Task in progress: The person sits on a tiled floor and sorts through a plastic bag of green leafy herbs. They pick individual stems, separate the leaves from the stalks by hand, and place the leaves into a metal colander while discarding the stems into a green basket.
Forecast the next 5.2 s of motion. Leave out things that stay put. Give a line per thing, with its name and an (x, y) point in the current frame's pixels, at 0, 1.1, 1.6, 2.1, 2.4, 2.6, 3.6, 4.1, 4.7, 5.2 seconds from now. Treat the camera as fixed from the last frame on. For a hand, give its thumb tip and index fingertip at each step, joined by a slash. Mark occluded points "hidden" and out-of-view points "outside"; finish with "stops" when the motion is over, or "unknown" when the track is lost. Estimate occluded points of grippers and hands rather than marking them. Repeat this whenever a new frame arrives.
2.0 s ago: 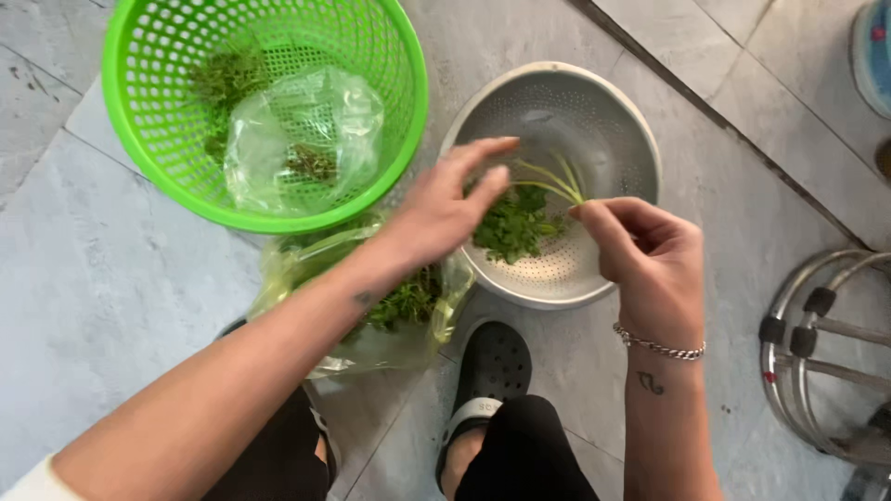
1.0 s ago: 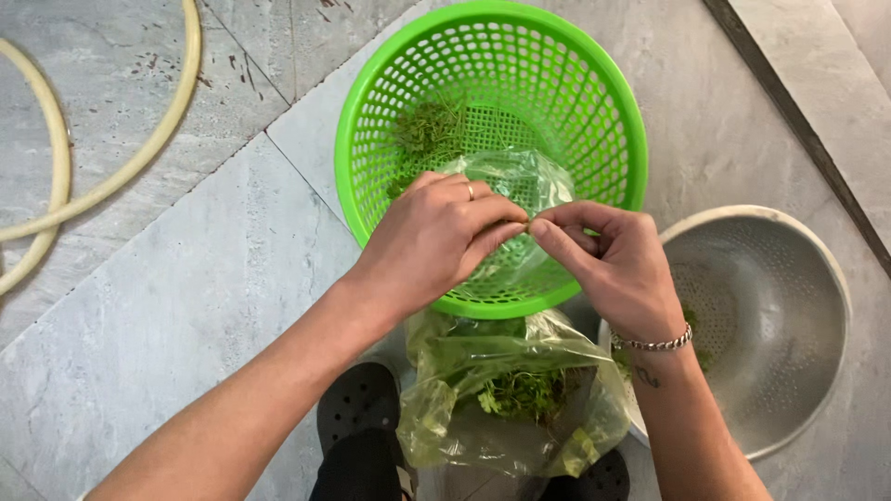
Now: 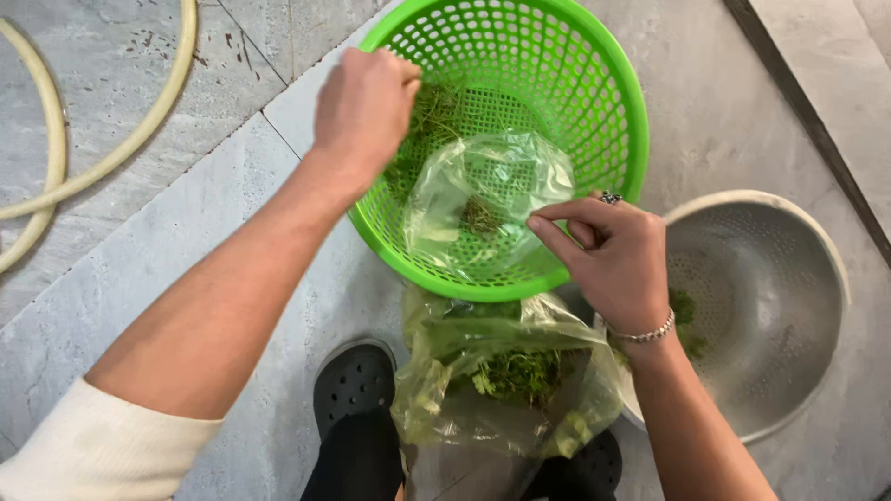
cilantro sprig: hidden hidden (538, 404) (544, 422) (572, 412) (577, 445) (591, 445) (591, 425) (605, 445) (605, 431)
left hand: (417, 84)/(419, 85) (506, 359)/(493, 352) (538, 402)/(522, 404) (548, 403)/(536, 427) (558, 406)/(545, 416) (576, 441)/(559, 449) (566, 485)/(556, 477) (557, 433)/(548, 435) (592, 462)/(594, 463) (591, 447)/(593, 443)
right hand: (532, 220)/(538, 219) (554, 400)/(556, 390) (549, 420)/(558, 404) (559, 418)/(562, 415) (611, 428)/(593, 408) (628, 459)/(610, 454) (626, 439)/(615, 448) (627, 434)/(642, 470) (635, 440)/(649, 475) (631, 432)/(614, 421)

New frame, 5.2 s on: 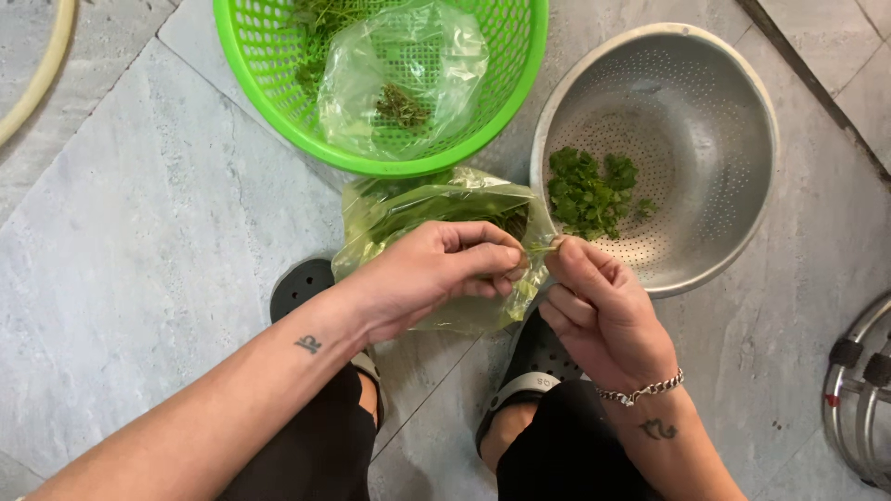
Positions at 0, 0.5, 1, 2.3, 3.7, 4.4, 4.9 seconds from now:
cilantro sprig: (537, 249) (742, 168) (587, 70) outside hidden hidden hidden
small herb stem piece: hidden hidden hidden hidden (450, 247) (463, 205) hidden
left hand: (518, 255)/(525, 259) (656, 167)/(648, 165) (588, 48)/(608, 29) outside (407, 134)/(420, 143) (460, 231)/(458, 190) (301, 31)/outside
right hand: (566, 250)/(549, 246) (792, 178)/(767, 181) (598, 90)/(576, 84) (407, 57)/(413, 51) (459, 251)/(462, 243) (476, 201)/(468, 194) (469, 240)/(462, 240)

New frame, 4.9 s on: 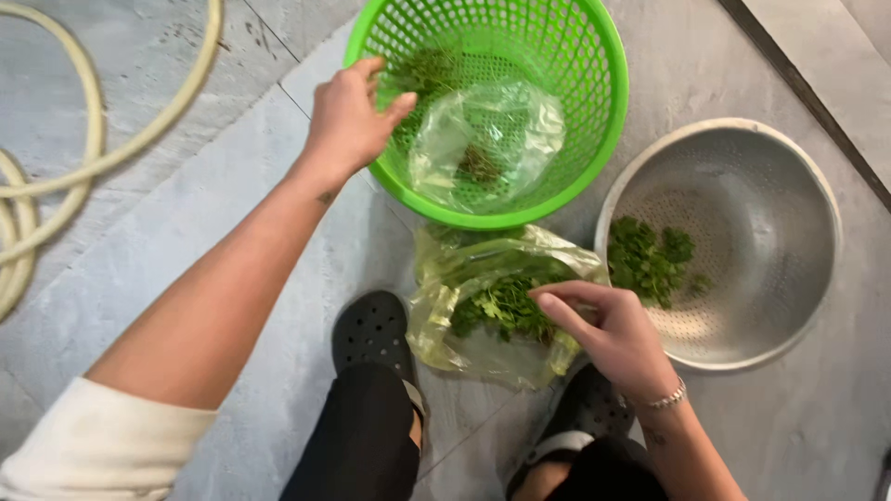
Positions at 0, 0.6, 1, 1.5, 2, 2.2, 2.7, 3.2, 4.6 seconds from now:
cilantro sprig: hidden hidden hidden hidden (543, 303) (541, 304) (574, 326) (598, 356) (605, 344)
yellow-green plastic bag of herbs: (501, 306) (510, 297) (513, 291) (513, 293) (516, 299) stops
left hand: (419, 103)/(381, 59) (506, 312)/(542, 265) (534, 290)/(546, 245) (524, 287)/(519, 279) (521, 312)/(518, 309) (525, 315)/(523, 315) (520, 288)/(528, 309) (521, 285)/(523, 292) (547, 280)/(551, 287)
right hand: (541, 300)/(531, 297) (573, 304)/(600, 247) (587, 306)/(607, 257) (582, 311)/(590, 262) (545, 324)/(554, 320) (537, 333)/(544, 326) (586, 372)/(583, 362) (653, 411)/(651, 413) (647, 407)/(642, 405)

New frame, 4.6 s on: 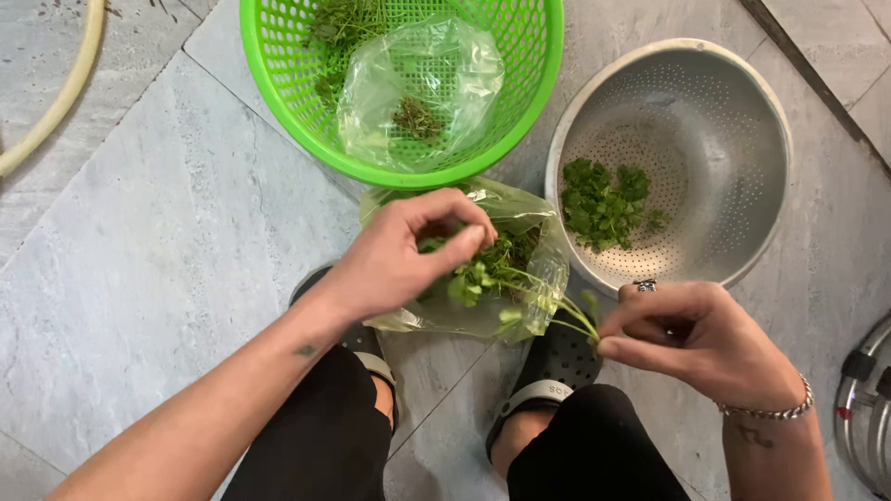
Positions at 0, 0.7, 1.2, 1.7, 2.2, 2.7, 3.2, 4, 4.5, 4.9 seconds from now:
cilantro sprig: (540, 295) (553, 256) (537, 268) (546, 249) (549, 260) (552, 246) (554, 242) (608, 252) (792, 135) (604, 110)
left hand: (483, 234)/(490, 242) (497, 266)/(497, 274) (480, 235)/(482, 248) (459, 214)/(477, 219) (519, 271)/(516, 262) (509, 235)/(512, 241) (561, 266)/(559, 273) (589, 252)/(588, 259) (671, 134)/(645, 125) (571, 131)/(599, 87)
right hand: (600, 351)/(596, 349) (623, 310)/(621, 312) (598, 318)/(596, 318) (602, 310)/(599, 311) (589, 311)/(586, 313) (590, 301)/(590, 306) (580, 293)/(575, 294) (612, 292)/(609, 293) (771, 221)/(758, 219) (595, 176)/(594, 185)

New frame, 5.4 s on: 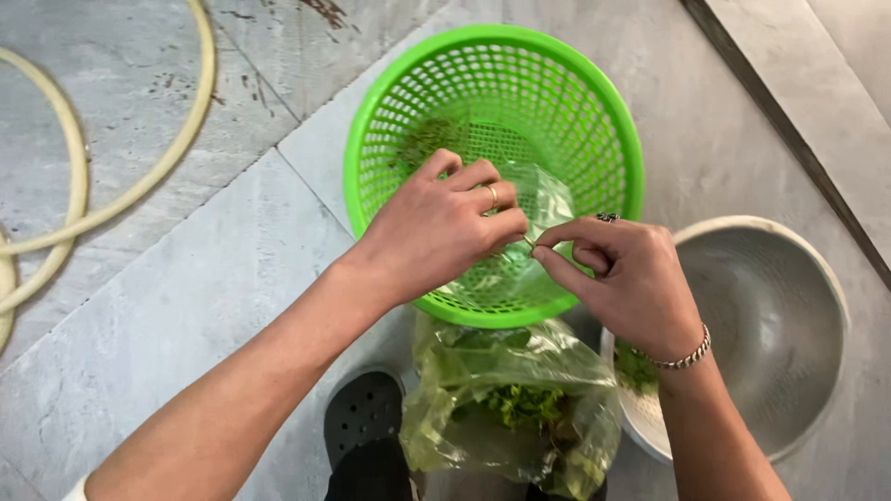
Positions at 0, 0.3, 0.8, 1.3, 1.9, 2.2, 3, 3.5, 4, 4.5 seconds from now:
cilantro sprig: (526, 242) (481, 197) (438, 136) (435, 134) hidden hidden hidden hidden hidden hidden
cilantro sprig: hidden hidden hidden hidden hidden hidden hidden (540, 393) (566, 474) (571, 490)
yellow-green plastic bag of herbs: (510, 404) (510, 404) (510, 404) (510, 404) (510, 404) (501, 398) (514, 423) (526, 454) stops
left hand: (504, 226)/(502, 230) (477, 198)/(474, 201) (435, 130)/(438, 140) (425, 141)/(429, 153) (527, 445)/(525, 429) (523, 405)/(501, 366) (526, 386)/(523, 377) (513, 413)/(512, 404) (521, 413)/(505, 420) (589, 499)/(602, 470)
right hand: (539, 252)/(542, 254) (497, 206)/(497, 207) (483, 200)/(481, 197) (528, 244)/(528, 238) (558, 436)/(556, 421) (564, 419)/(569, 385) (578, 413)/(586, 373) (562, 398)/(566, 391) outside/(617, 496) outside/(634, 499)

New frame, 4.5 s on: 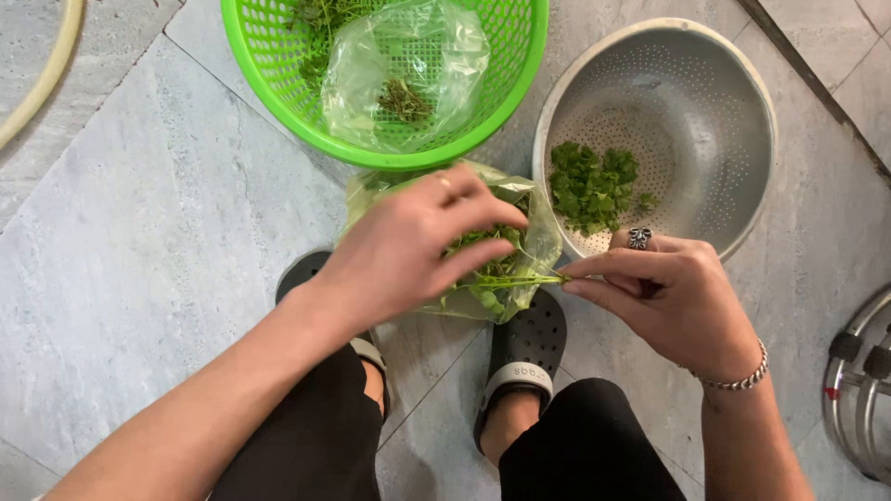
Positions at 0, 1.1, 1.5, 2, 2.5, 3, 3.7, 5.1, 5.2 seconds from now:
cilantro sprig: (508, 281) (513, 256) (519, 249) (516, 252) (517, 254) (518, 245) (515, 276) (520, 245) (521, 244)
left hand: (510, 252)/(519, 224) (459, 189)/(481, 192) (482, 261)/(474, 260) (491, 245)/(479, 280) (473, 253)/(470, 265) (479, 210)/(477, 221) (514, 268)/(522, 289) (502, 255)/(505, 275) (494, 262)/(494, 274)
right hand: (570, 288)/(567, 272) (584, 280)/(582, 273) (590, 274)/(587, 264) (578, 274)/(578, 274) (579, 276)/(579, 275) (568, 280)/(564, 283) (567, 292)/(567, 291) (572, 273)/(572, 278) (572, 270)/(571, 275)

